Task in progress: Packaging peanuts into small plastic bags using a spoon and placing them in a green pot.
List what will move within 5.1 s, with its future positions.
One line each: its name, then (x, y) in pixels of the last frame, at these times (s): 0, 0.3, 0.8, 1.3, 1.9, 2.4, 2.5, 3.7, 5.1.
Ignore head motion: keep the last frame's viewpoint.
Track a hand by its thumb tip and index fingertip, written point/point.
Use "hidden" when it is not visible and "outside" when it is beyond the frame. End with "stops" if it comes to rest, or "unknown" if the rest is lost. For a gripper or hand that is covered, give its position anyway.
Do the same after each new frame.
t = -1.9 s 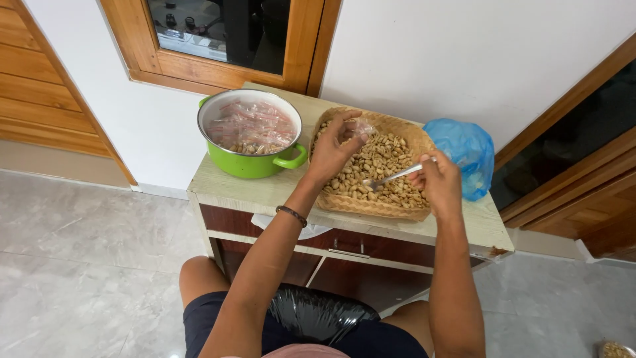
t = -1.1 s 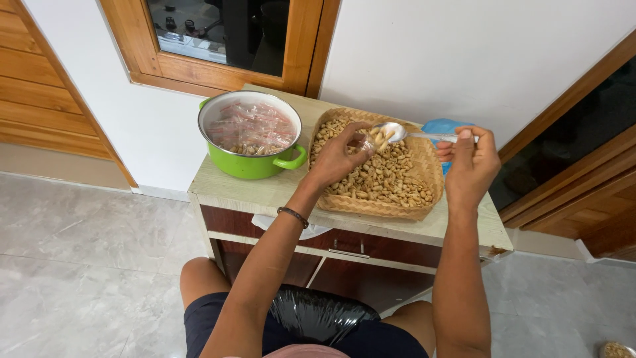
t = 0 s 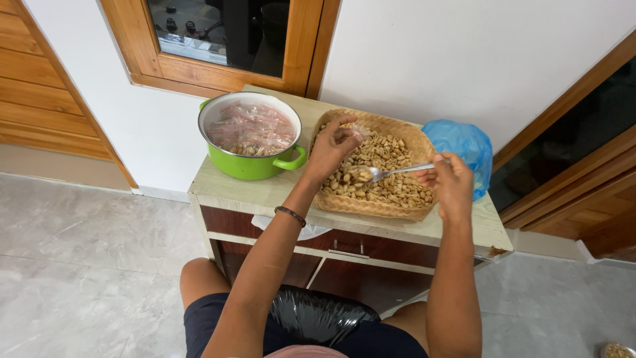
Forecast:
metal spoon: (399, 171) (433, 144) (425, 149) (432, 180) stops
small clear plastic bag: (354, 132) (358, 138) (358, 139) (357, 151) (368, 165) (375, 165) (375, 165) (370, 175) (379, 172)
left hand: (360, 137)/(356, 118) (366, 146)/(362, 121) (364, 145)/(362, 120) (368, 148)/(370, 124) (371, 159)/(375, 140) (375, 163)/(380, 147) (374, 163)/(379, 150) (377, 160)/(377, 154) (372, 152)/(374, 150)
right hand: (439, 158)/(431, 158) (477, 140)/(469, 139) (465, 153)/(456, 151) (413, 163)/(411, 149) (376, 155)/(381, 155) (387, 153)/(382, 155) (390, 152)/(383, 155) (380, 160)/(382, 161) (389, 157)/(387, 158)

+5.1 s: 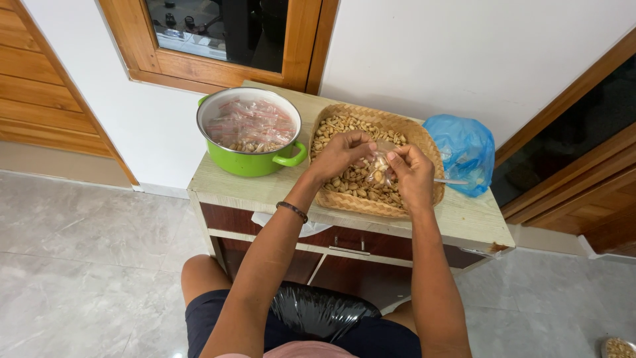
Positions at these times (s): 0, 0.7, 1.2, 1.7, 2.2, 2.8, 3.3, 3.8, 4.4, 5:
small clear plastic bag: (381, 168) (388, 159) (386, 153) (385, 156) (387, 152) (397, 182) (397, 166) (395, 149) (344, 98) (310, 104)
left hand: (374, 148)/(376, 146) (380, 173)/(385, 148) (372, 149)/(373, 133) (379, 164)/(382, 147) (375, 155)/(377, 134) (367, 139)/(377, 127) (266, 98)/(265, 109) (272, 102)/(275, 103) (285, 155)/(290, 146) (291, 149)/(286, 148)
right hand: (391, 153)/(389, 154) (383, 156)/(400, 136) (393, 158)/(403, 137) (385, 159)/(390, 148) (394, 158)/(401, 139) (407, 162)/(409, 152) (412, 166)/(401, 158) (394, 149)/(399, 140) (344, 97)/(342, 87) (312, 106)/(308, 98)

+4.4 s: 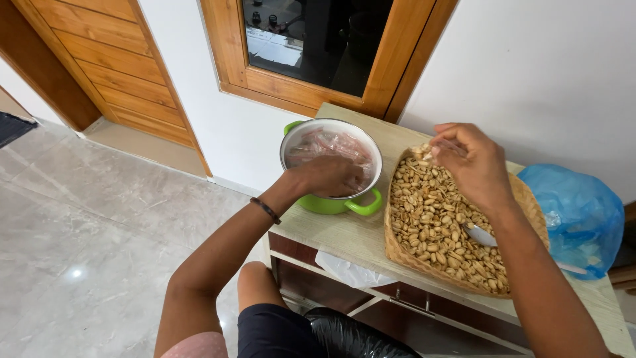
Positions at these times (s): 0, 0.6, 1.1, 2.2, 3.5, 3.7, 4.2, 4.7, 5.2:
small clear plastic bag: (433, 151) (389, 147) (369, 158) (357, 167) hidden hidden (363, 164) (361, 172) (361, 172)
left hand: (353, 196)/(359, 186) (360, 189)/(354, 185) (370, 188)/(361, 181) (359, 194)/(352, 194) (346, 188)/(345, 190) (345, 188)/(345, 188) (356, 172)/(358, 171) (360, 184)/(373, 157) (373, 183)/(373, 154)
right hand: (433, 150)/(433, 139) (391, 149)/(388, 139) (372, 159)/(369, 152) (362, 175)/(359, 168) (352, 179)/(351, 177) (358, 180)/(354, 181) (372, 159)/(360, 152) (512, 241)/(504, 219) (562, 285)/(561, 269)

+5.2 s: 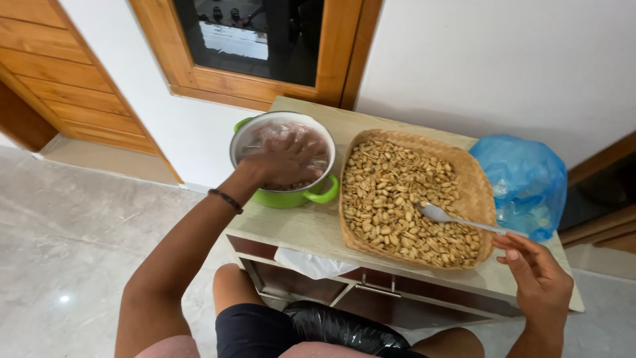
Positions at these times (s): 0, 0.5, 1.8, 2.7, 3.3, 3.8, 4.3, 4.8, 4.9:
small clear plastic bag: hidden hidden (529, 201) (407, 201) (406, 184) (393, 186) (399, 201) (397, 205) (396, 205)
small clear plastic bag: hidden hidden (535, 201) (543, 194) (526, 211) (511, 227) stops
left hand: (324, 171)/(325, 141) (356, 167)/(353, 124) (415, 241)/(410, 207) (391, 185)/(397, 180) (385, 180)/(386, 180) (398, 189)/(399, 187) (398, 196)/(400, 192) stops
right hand: (510, 249)/(510, 233) (542, 214)/(536, 205) (563, 199)/(565, 198) (576, 177)/(577, 181) (523, 187)/(522, 179) (397, 202)/(401, 189) (405, 200)/(398, 196) (407, 202)/(401, 204) (405, 203)/(401, 204)

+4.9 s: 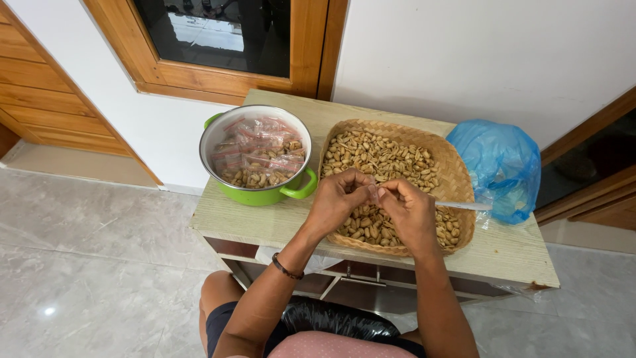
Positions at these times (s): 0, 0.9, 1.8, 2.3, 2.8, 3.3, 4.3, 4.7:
left hand: (372, 185)/(375, 184) (373, 187)/(376, 185) (372, 190)/(375, 193) (382, 212)/(392, 174) (375, 206)/(384, 171) (379, 204)/(382, 166) (376, 215)/(384, 184) (374, 212)/(382, 178)
right hand: (382, 191)/(378, 192) (375, 196)/(375, 192) (391, 184)/(384, 185) (393, 186)/(382, 187) (380, 195)/(373, 193) (375, 195)/(372, 196) (376, 207)/(375, 208) (391, 201)/(384, 188)

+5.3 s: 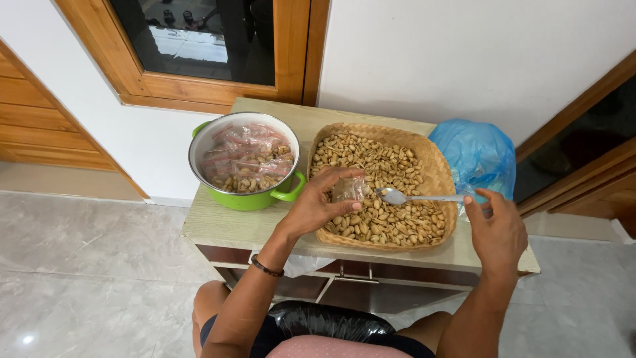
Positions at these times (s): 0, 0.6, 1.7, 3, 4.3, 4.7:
metal spoon: (425, 198) (423, 197) (412, 190) (400, 170) (406, 177) (397, 179)
right hand: (468, 198)/(476, 192) (457, 187)/(461, 190) (434, 182)/(426, 183) (421, 138)/(416, 154) (436, 149)/(428, 167) (423, 157)/(416, 173)

